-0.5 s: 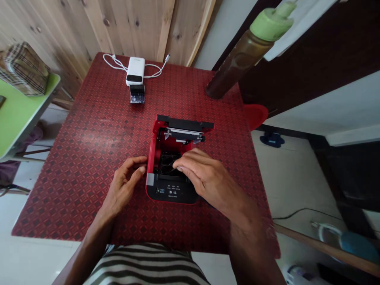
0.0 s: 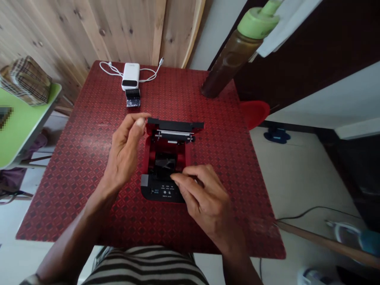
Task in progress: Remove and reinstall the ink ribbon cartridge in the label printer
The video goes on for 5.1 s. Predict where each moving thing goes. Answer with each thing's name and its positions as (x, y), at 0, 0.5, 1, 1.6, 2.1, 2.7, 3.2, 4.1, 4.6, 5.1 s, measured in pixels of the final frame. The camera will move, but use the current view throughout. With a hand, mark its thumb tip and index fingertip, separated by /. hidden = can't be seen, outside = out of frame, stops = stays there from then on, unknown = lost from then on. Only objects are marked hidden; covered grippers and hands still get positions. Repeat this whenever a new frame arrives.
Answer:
black and red label printer lid: (174, 127) (169, 150) (169, 151) (174, 126) stops
black ink ribbon roll with white core: (165, 165) hidden hidden hidden hidden (166, 165) (162, 160) (221, 150) (196, 144) (196, 145)
left hand: (140, 117)/(153, 119) (158, 160)/(147, 137) (157, 162)/(150, 143) (145, 173)/(145, 151) (148, 174)/(147, 152) (146, 174)/(146, 151) (134, 168)/(144, 154) (136, 167)/(143, 156) stops
right hand: (181, 177)/(171, 178) (183, 187)/(168, 184) (180, 185)/(188, 161) (189, 199)/(204, 176) (184, 196)/(203, 174) (194, 173)/(180, 166) (164, 157)/(157, 161) (212, 154)/(219, 144) (191, 148)/(195, 144) (201, 167)/(200, 160)

